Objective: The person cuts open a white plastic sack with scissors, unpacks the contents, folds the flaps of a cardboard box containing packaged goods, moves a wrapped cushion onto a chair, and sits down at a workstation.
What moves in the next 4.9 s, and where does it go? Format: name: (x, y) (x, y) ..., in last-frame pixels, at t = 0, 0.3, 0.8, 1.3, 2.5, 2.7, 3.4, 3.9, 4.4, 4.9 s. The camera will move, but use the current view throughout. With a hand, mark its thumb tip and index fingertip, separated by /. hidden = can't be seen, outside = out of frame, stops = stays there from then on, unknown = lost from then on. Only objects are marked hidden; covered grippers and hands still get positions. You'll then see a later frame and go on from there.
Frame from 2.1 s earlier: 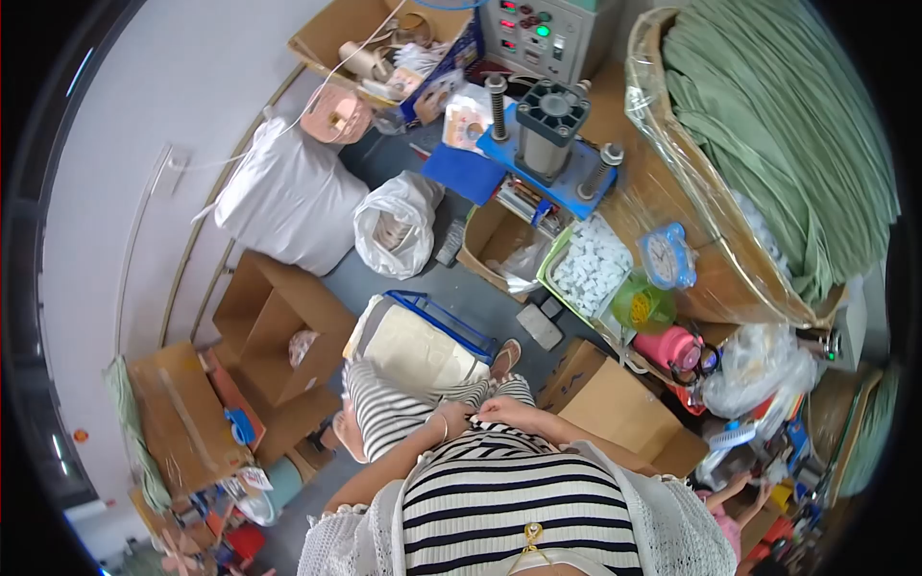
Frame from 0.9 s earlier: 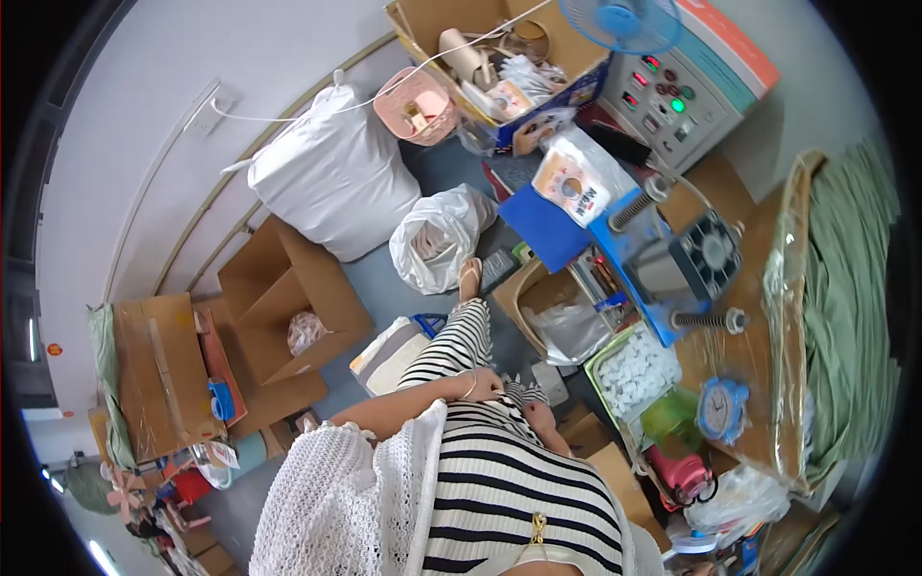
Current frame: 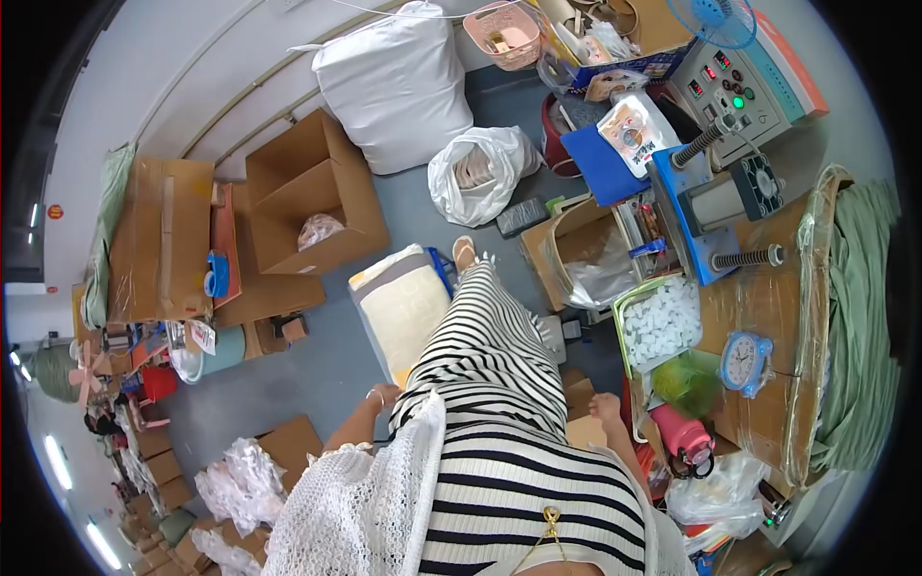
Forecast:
blue stool with cream cushion: (403, 307) (359, 347) (362, 354) (362, 354) (362, 354) (362, 354) (362, 354) (362, 354) (362, 354) hidden
small open white sack: (478, 174) (478, 174) (478, 174) (478, 174) (460, 167) (457, 158) (426, 259) (447, 351) (458, 337) (478, 294)
left hand: (402, 390)/(401, 392) (412, 338)/(411, 334) (402, 345)/(397, 335) (417, 211)/(400, 204) (413, 161)/(418, 170) (410, 143)/(417, 152) (398, 194)/(401, 200) (434, 290)/(433, 291) (382, 190)/(386, 189) (313, 66)/(309, 71)
right hand: (593, 396)/(592, 400) (600, 381)/(598, 383) (547, 384)/(544, 389) (483, 222)/(505, 222) (478, 118)/(475, 122) (476, 109)/(471, 111) (455, 252)/(452, 250) (446, 382)/(446, 380) (458, 355)/(469, 361) (406, 59)/(414, 51)

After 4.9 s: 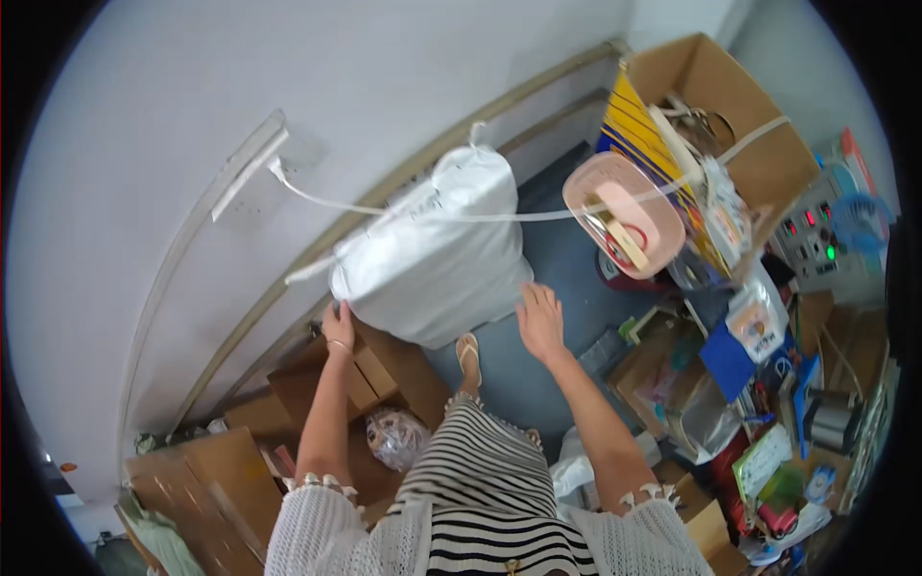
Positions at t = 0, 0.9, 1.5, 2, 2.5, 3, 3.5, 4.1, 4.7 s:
large white sack with black writing: (432, 252) (459, 261) (474, 326) (494, 375) (485, 376) (525, 379) (574, 393) (562, 395) (552, 382)
left hand: (343, 303)/(333, 303) (314, 259)/(330, 263) (337, 373)/(356, 381) (370, 439)/(381, 448) (372, 439)/(383, 447) (447, 471)/(463, 479) (501, 475)/(517, 485) (496, 471)/(511, 483) (482, 449)/(496, 459)
right hand: (523, 308)/(529, 288) (465, 152)/(473, 163) (509, 258)/(513, 272) (562, 350)/(554, 371) (578, 370)/(575, 392) (658, 369)/(659, 387) (715, 382)/(716, 398) (669, 330)/(670, 347) (653, 284)/(648, 301)

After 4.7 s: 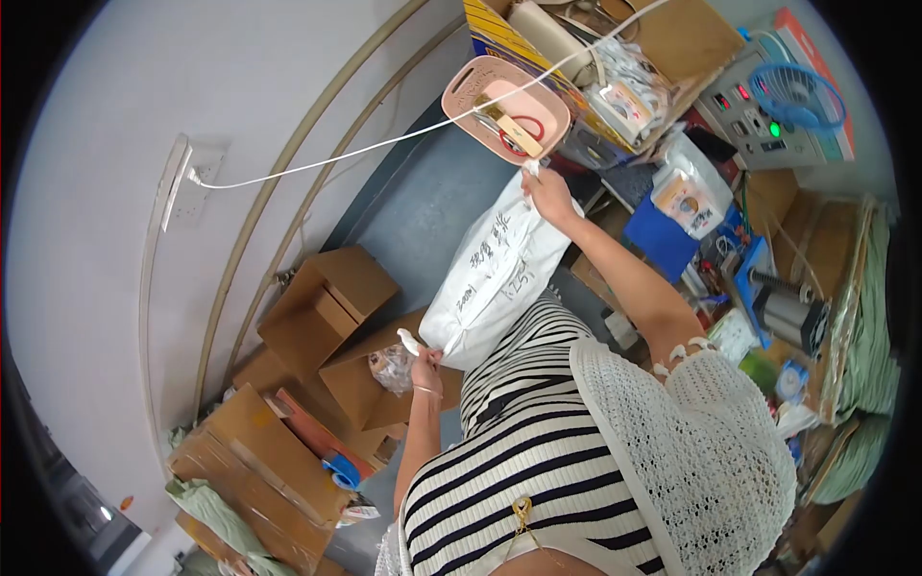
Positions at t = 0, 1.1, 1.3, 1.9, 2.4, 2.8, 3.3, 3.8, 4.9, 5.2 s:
large white sack with black writing: (497, 274) (494, 260) (493, 261) (493, 267) (500, 270) (526, 276) (524, 255) (527, 261) (484, 258) (484, 258)
left hand: (417, 345)/(429, 352) (409, 324)/(420, 332) (401, 327)/(414, 332) (399, 330)/(414, 331) (412, 355)/(374, 343) (501, 340)/(498, 303) (497, 319)/(490, 282) (518, 310)/(500, 280) (480, 385)/(461, 373) (474, 388)/(459, 378)
right hand: (526, 171)/(528, 187) (494, 245)/(523, 228) (492, 252)/(522, 234) (485, 316)/(507, 295) (488, 328)/(501, 302) (573, 355)/(573, 349) (765, 444)/(764, 443) (786, 407)/(790, 404) (521, 111)/(518, 102) (515, 135)/(518, 131)

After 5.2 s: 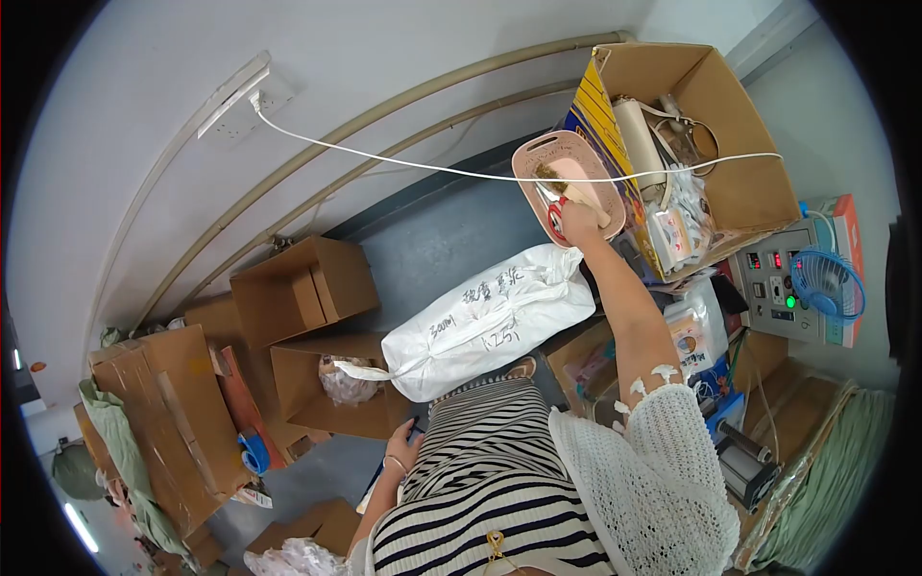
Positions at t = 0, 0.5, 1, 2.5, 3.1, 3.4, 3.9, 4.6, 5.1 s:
red-handled scissors: (556, 212) (572, 217) (598, 379) (580, 353) (580, 352) (577, 350) (576, 349) (566, 342) (575, 344)
left hand: (424, 436)/(412, 421) (432, 432)/(426, 422) (472, 375)/(478, 377) (561, 302)/(556, 289) stops
right hand: (565, 219)/(569, 216) (577, 225)/(592, 217) (579, 392)/(585, 373) (586, 341)/(565, 358) (586, 339)/(563, 359) (584, 336)/(561, 355) (583, 336)/(560, 354) (560, 337)/(574, 345) (573, 326)/(560, 348)

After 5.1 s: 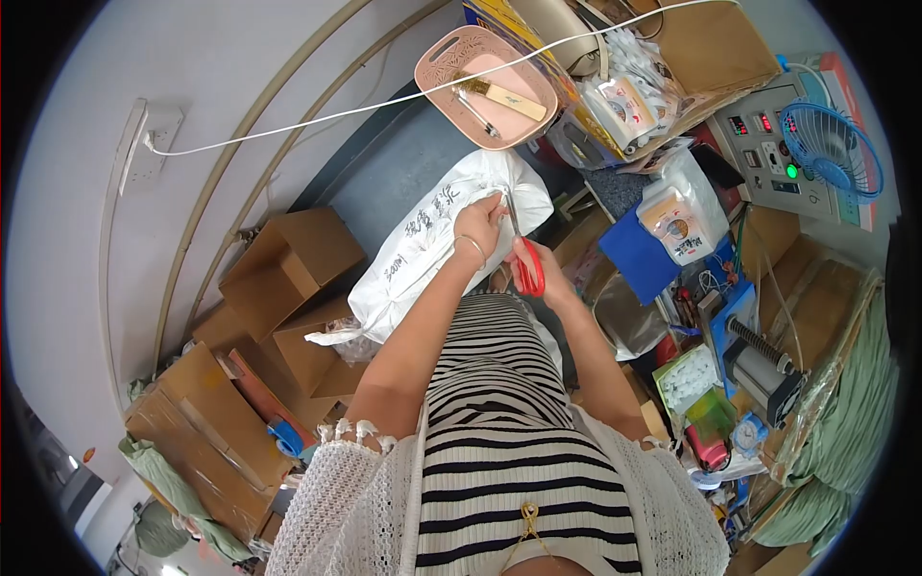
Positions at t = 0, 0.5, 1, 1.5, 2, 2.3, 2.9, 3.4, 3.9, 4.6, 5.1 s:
large white sack with black writing: (439, 240) (441, 241) (440, 242) (443, 243) (441, 243) (444, 242) (441, 237) (459, 243) (450, 232) (445, 244) (445, 244)
red-handled scissors: (524, 255) (527, 257) (512, 247) (518, 254) (512, 250) (505, 301) (527, 304) (545, 322) (552, 329) (525, 330) (457, 348)
white tie strip: hidden hidden hidden hidden hidden hidden (499, 199) (503, 178) (506, 155) (353, 67) (309, 340)
left hand: (498, 210)/(499, 197) (495, 211)/(500, 199) (491, 208)/(498, 195) (488, 211)/(499, 201) (480, 209)/(493, 200) (473, 200)/(485, 193) (494, 200)/(500, 185) (467, 179)/(464, 175) (534, 177)/(520, 174) (343, 162)/(366, 146) (328, 377)/(332, 366)
right hand: (514, 237)/(510, 263) (526, 235)/(518, 267) (506, 223)/(501, 254) (515, 231)/(507, 261) (505, 230)/(503, 259) (498, 277)/(499, 309) (536, 281)/(512, 312) (546, 304)/(530, 329) (552, 314)/(537, 338) (518, 320)/(514, 341) (442, 343)/(457, 359)

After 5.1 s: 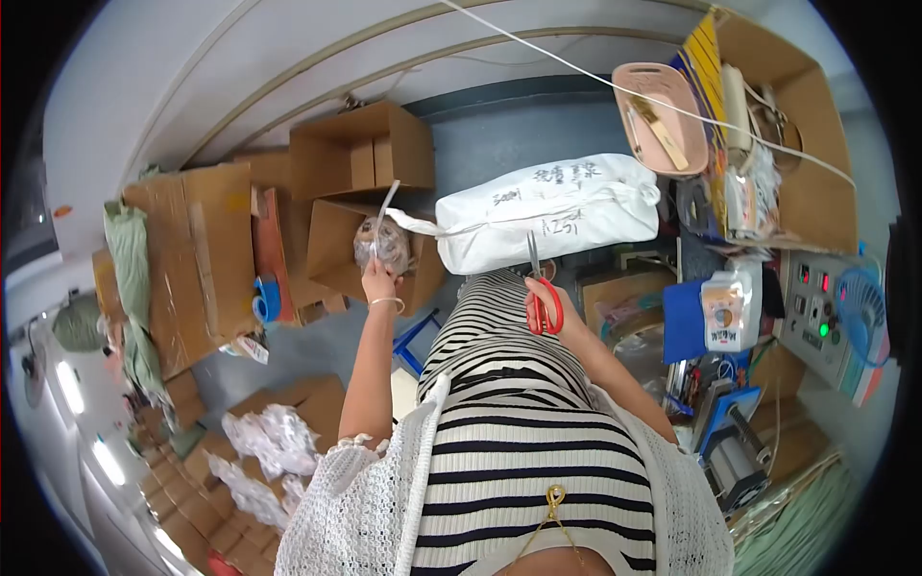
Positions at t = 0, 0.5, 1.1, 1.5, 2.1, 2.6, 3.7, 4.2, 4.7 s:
large white sack with black writing: (547, 212) (542, 214) (538, 216) (537, 218) (534, 217) (526, 215) (538, 214) (551, 216) (556, 216)
red-handled scissors: (540, 292) (463, 272) (444, 299) (429, 291) (434, 282) (438, 275) (481, 302) (520, 308) (523, 291)
left hand: (379, 255)/(388, 249) (420, 231)/(427, 228) (453, 249)/(446, 255) (445, 252)/(448, 243) (447, 255)/(446, 243) (441, 254)/(441, 242) (459, 236)/(454, 226) (467, 217)/(453, 227) (477, 185)/(475, 189)
right hand: (533, 280)/(531, 303) (454, 261)/(455, 284) (436, 286)/(439, 305) (421, 279)/(423, 299) unknown

